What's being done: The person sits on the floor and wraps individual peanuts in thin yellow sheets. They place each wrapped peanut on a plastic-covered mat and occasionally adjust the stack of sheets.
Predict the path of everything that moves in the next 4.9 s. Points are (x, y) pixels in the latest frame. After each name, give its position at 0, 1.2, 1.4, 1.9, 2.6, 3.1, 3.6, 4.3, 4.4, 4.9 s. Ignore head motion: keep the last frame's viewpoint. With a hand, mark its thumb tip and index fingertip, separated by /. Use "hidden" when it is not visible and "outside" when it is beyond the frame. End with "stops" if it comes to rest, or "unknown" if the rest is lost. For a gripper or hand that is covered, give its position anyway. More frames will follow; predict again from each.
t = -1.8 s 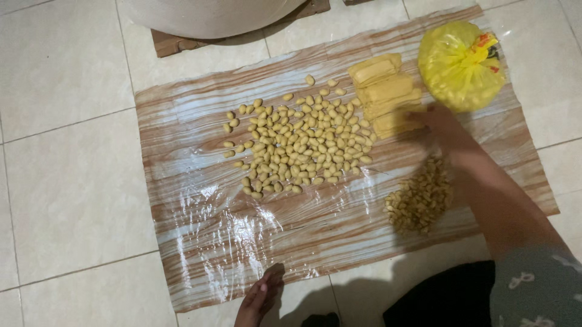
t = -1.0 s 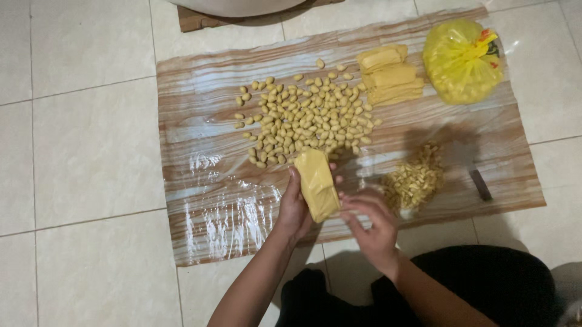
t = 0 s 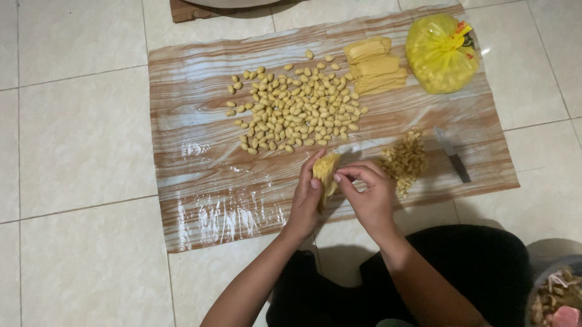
long yellow dough sheet: (326, 177) (318, 185) (321, 191) (318, 196) (316, 204) (303, 213) (333, 196) (309, 193) (309, 194) (296, 201)
left hand: (316, 177)/(322, 150) (304, 168)/(305, 155) (281, 168)/(302, 165) (293, 181)/(294, 172) (298, 192)/(305, 183) (296, 197)/(299, 183) (275, 183)/(281, 180) (261, 180)/(267, 172) (259, 179)/(266, 175) (258, 191)/(260, 179)
right hand: (337, 176)/(339, 169) (338, 186)/(334, 186) (373, 175)/(357, 176) (354, 177)/(345, 172) (334, 199)/(331, 192) (308, 243)/(305, 233) (384, 170)/(382, 167) (373, 181)/(370, 186) (373, 182)/(372, 187) (336, 185)/(338, 178)

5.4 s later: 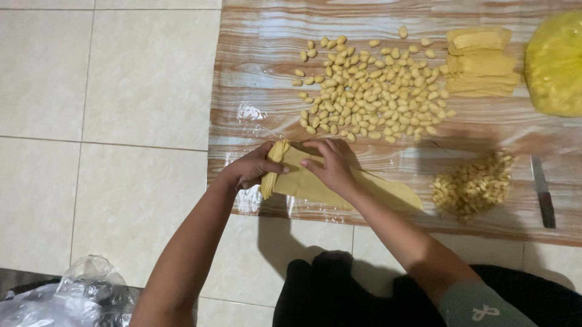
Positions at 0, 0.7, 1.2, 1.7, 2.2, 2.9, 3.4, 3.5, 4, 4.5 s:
long yellow dough sheet: (314, 184) (302, 179) (296, 177) (287, 173) (311, 174) (321, 174) (325, 177) (324, 176) (325, 176) (326, 171)
left hand: (286, 171)/(286, 150) (261, 160)/(271, 142) (254, 159)/(252, 150) (216, 137)/(225, 132) (222, 140)/(228, 144) (276, 175)/(283, 153) (283, 177)/(290, 160) (283, 179)/(292, 161) (295, 179)/(297, 166) (352, 184)/(348, 163)
right hand: (304, 162)/(308, 146) (281, 158)/(281, 145) (262, 159)/(264, 152) (263, 153)/(266, 153) (266, 173)/(268, 164) (340, 176)/(348, 168) (348, 170)/(353, 170) (348, 169)/(354, 171) (344, 179)/(346, 178) (364, 163)/(366, 159)

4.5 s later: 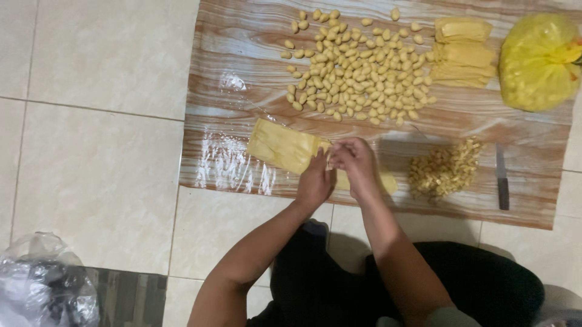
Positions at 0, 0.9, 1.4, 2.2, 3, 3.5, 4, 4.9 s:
long yellow dough sheet: (305, 153) (307, 158) (314, 160) (325, 165) (316, 158) (322, 155) (330, 167) (312, 159)
left hand: (330, 167)/(327, 146) (281, 145)/(287, 140) (361, 174)/(364, 166) (395, 196)/(401, 184) (369, 163)/(369, 154) (324, 153)/(322, 139) (335, 156)/(329, 142) (284, 144)/(281, 134)
right hand: (344, 146)/(346, 142) (332, 183)/(322, 170) (352, 186)/(351, 180) (386, 191)/(388, 182) (375, 173)/(371, 165) (361, 174)/(355, 169) (392, 163)/(367, 157) (331, 188)/(328, 169)

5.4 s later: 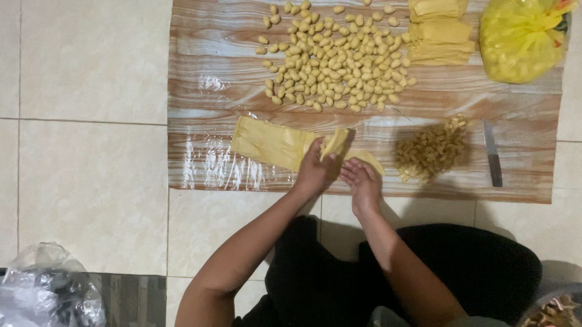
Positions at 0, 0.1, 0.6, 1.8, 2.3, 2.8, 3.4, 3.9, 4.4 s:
long yellow dough sheet: (298, 149) (299, 150) (288, 148) (308, 157) (309, 159) (337, 164) (291, 152) (294, 149) (271, 149)
left hand: (340, 157)/(340, 143) (338, 160)/(338, 143) (247, 133)/(242, 123) (379, 165)/(380, 154) (365, 161)/(367, 158) (457, 209)/(458, 192) (222, 130)/(212, 124) (217, 121)/(215, 110) (171, 111)/(177, 105)
right hand: (358, 165)/(351, 160) (351, 161)/(344, 156) (308, 172)/(304, 152) (387, 165)/(378, 163) (385, 171)/(382, 170) (412, 178)/(409, 172) (368, 175)/(365, 170) (327, 195)/(342, 172) (295, 182)/(301, 167)

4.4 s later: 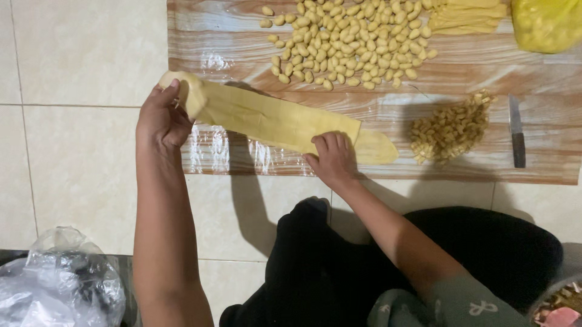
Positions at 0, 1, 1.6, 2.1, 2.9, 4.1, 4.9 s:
long yellow dough sheet: (282, 122) (253, 113) (290, 119) (298, 123) (298, 123) (294, 129) (294, 129)
small knife with dark handle: (517, 133) (517, 133) (517, 133) (517, 133) (517, 133) (512, 130) (260, 112)
left hand: (172, 80)/(178, 73) (134, 66)/(132, 58) (321, 140)/(318, 126) (346, 135)/(342, 116) (297, 137)/(300, 138) (278, 153)/(279, 148) (249, 139)/(236, 110)
right hand: (308, 157)/(315, 141) (289, 147)/(285, 145) (351, 113)/(321, 118) (350, 111)/(332, 121) (356, 120)/(354, 115) (500, 141)/(510, 143) (264, 120)/(273, 115)

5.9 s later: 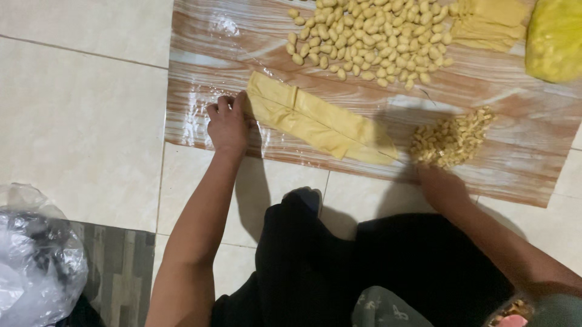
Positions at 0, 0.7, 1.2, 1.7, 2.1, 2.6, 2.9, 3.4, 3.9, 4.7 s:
small knife with dark handle: (411, 164) (284, 123) (301, 128) (407, 178) (400, 180) (264, 102) (294, 108) (374, 145) (427, 169) (513, 156)
left hand: (250, 125)/(243, 94) (246, 121)/(237, 103) (244, 123)/(235, 104) (246, 124)/(236, 97) (245, 134)/(238, 90) (238, 126)/(235, 88) (237, 127)/(233, 88) (237, 126)/(235, 88) (236, 126)/(234, 89) (300, 115)/(293, 96)
right hand: (425, 177)/(427, 173) (292, 133)/(301, 132) (318, 134)/(320, 133) (413, 190)/(415, 183) (402, 189)/(406, 189) (276, 107)/(284, 106) (309, 113)/(311, 113) (385, 161)/(386, 139) (436, 183)/(438, 182) (402, 142)/(403, 144)

